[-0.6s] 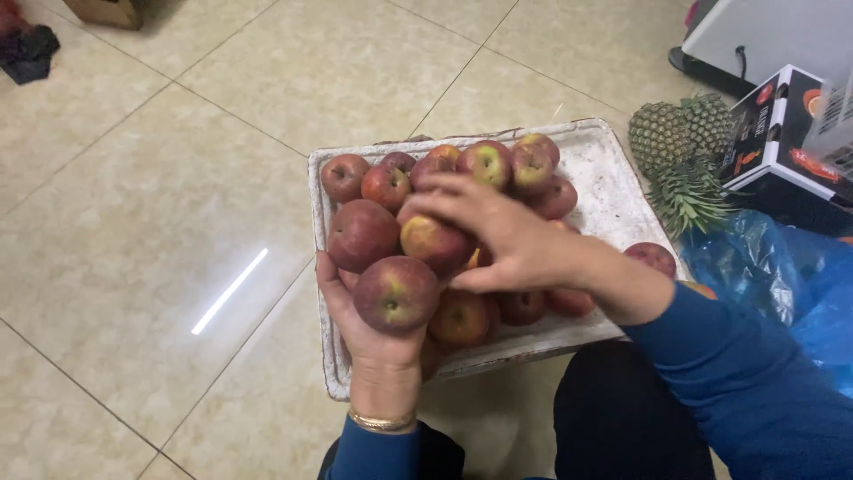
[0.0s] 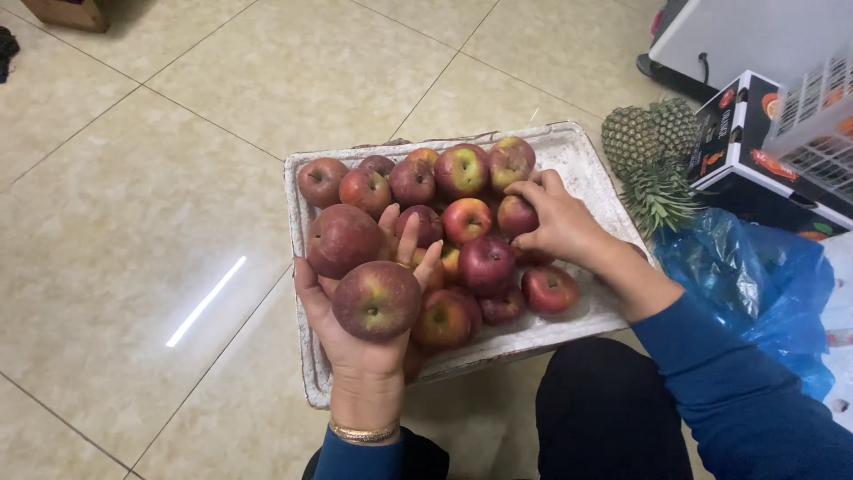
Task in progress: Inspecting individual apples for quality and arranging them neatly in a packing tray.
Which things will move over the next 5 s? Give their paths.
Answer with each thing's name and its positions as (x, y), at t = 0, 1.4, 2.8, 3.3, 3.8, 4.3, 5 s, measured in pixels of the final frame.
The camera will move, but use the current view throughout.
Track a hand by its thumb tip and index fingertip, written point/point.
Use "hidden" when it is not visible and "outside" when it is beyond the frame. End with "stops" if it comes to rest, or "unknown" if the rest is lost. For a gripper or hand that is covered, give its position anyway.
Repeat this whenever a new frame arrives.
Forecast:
dull red apple: (344, 240) (326, 234) (311, 225) (318, 230) (311, 232) (273, 238) (366, 233)
purplish apple with green top: (377, 300) (549, 251) (540, 249) stops
red apple with yellow-green top: (674, 289) (674, 289) (699, 223) (631, 232) (627, 218) (535, 177) (387, 194)
left hand: (304, 258)/(342, 210) (302, 243)/(325, 214) (306, 238)/(307, 208) (313, 245)/(313, 208) (295, 245)/(308, 214) (256, 247)/(261, 221) (408, 240)/(334, 204)
right hand: (519, 246)/(509, 189) (544, 273)/(548, 228) (702, 255)/(693, 198) (607, 270)/(637, 210) (668, 211)/(615, 195) (561, 181)/(524, 142) (436, 212)/(423, 131)

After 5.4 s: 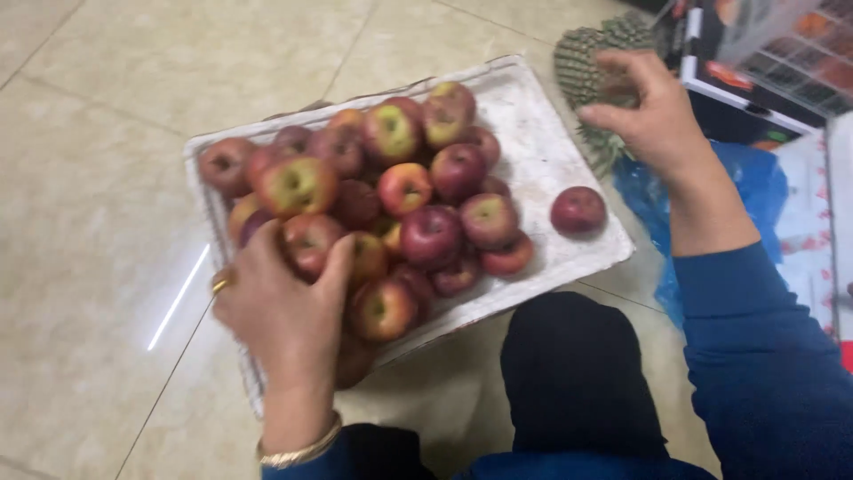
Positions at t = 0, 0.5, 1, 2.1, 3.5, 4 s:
dull red apple: (312, 245) (330, 249) (345, 246) hidden (362, 249) (362, 249)
deep crimson apple: (578, 211) (597, 215) (585, 207) (347, 257) (208, 261) (209, 263)
left hand: (350, 243)/(282, 230) (352, 241)/(299, 204) (379, 254)/(347, 222) (314, 272)/(341, 212) (160, 296)/(194, 240) (170, 306)/(209, 238)
right hand: (583, 127)/(590, 67) (585, 248)/(591, 175) (564, 244)/(578, 193) (612, 152)/(573, 122) (563, 203)/(564, 181) (609, 208)/(615, 188)

